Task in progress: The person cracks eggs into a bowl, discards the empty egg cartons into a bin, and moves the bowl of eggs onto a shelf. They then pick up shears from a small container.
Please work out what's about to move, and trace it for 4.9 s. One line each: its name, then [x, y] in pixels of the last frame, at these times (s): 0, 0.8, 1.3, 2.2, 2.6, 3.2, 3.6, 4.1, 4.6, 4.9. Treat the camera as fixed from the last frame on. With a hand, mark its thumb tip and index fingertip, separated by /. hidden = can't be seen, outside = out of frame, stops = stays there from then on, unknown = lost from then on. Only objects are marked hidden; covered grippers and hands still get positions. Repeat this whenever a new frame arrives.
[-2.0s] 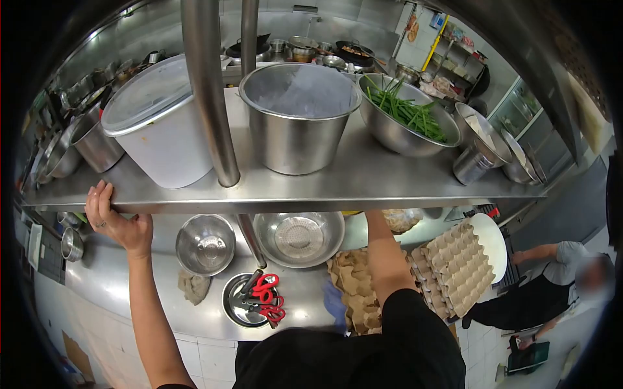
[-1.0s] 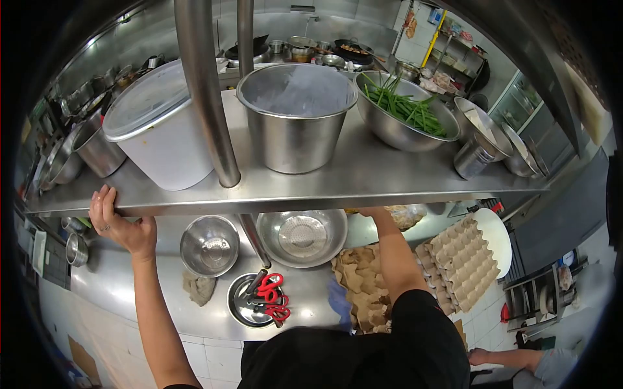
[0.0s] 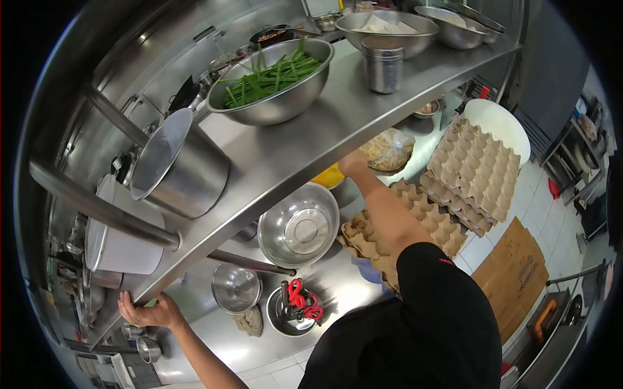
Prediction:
right hand: [338, 164]/[337, 162] [330, 157]/[330, 156] [333, 158]/[333, 156] [336, 166]/[335, 165] [327, 154]/[326, 152] [327, 145]/[328, 143] [336, 161]/[336, 160] [334, 161]/[334, 158] [338, 156]/[337, 155] [343, 159]/[343, 156]

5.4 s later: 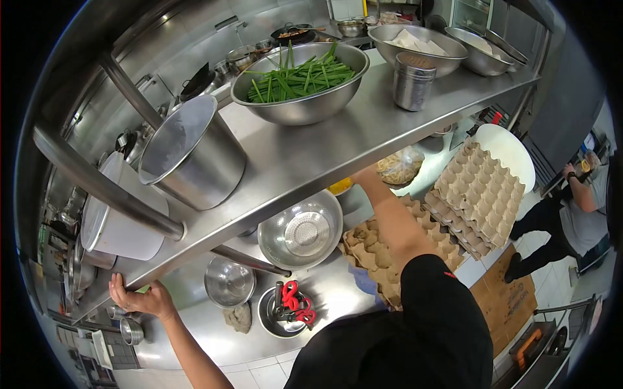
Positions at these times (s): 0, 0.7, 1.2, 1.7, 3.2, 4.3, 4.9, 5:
metal spoon: hidden hidden hidden hidden hidden [355, 173] [248, 305] [210, 299]
left hand: [137, 268]/[117, 272] [137, 268]/[117, 271] [137, 270]/[117, 271] [137, 270]/[116, 271] [138, 266]/[118, 272] [139, 275]/[116, 272] [151, 317]/[132, 309] [166, 326]/[150, 317]
right hand: [343, 167]/[345, 160] [335, 163]/[338, 155] [342, 171]/[342, 167] [344, 167]/[343, 160] [343, 165]/[343, 159] [366, 173]/[367, 171] [270, 305]/[270, 305] [224, 299]/[228, 296]

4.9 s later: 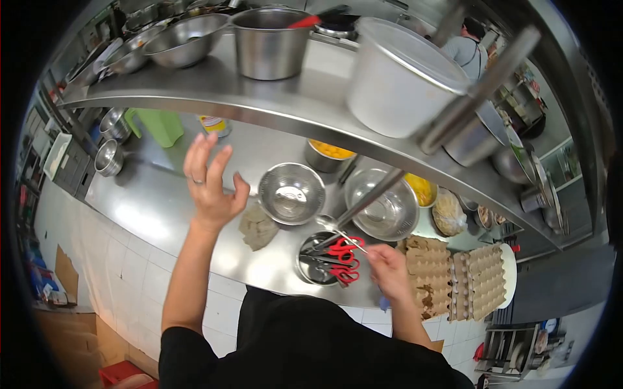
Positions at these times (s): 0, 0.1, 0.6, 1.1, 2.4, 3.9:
metal spoon: [344, 235] [305, 204] hidden hidden hidden hidden
left hand: [232, 170]/[230, 142] [210, 190]/[205, 167] [156, 199]/[141, 199] [160, 188]/[141, 191] [157, 180]/[140, 188] [308, 138]/[306, 143]
right hand: [372, 249]/[368, 248] [332, 215]/[331, 215] unknown

